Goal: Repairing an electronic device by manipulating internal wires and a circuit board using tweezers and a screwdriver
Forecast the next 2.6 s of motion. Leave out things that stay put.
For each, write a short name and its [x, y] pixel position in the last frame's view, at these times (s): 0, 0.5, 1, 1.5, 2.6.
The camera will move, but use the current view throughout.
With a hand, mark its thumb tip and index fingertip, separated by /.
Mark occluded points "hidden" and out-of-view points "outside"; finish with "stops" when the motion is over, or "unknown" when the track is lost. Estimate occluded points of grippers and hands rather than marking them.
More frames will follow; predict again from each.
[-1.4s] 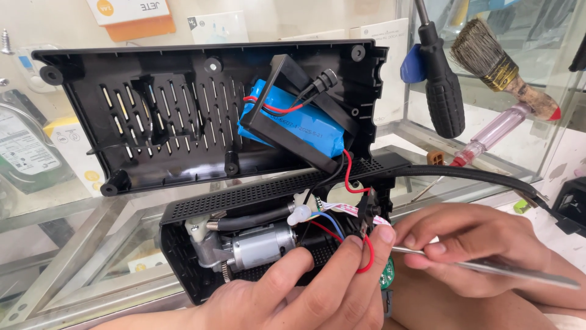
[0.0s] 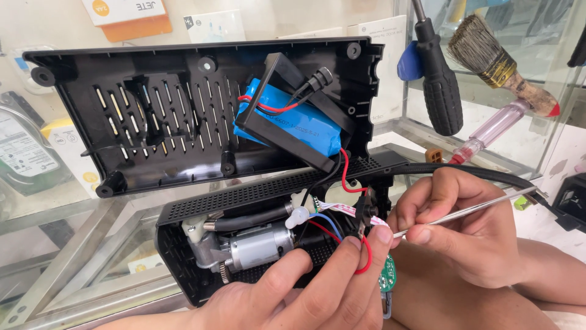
metal tweezers: [465, 212] [460, 231] [400, 268] [445, 294] [439, 287]
right hand: [414, 231]/[434, 226] [419, 248]/[439, 237] [419, 289]/[405, 258] [424, 286]/[424, 261] [439, 293]/[432, 276]

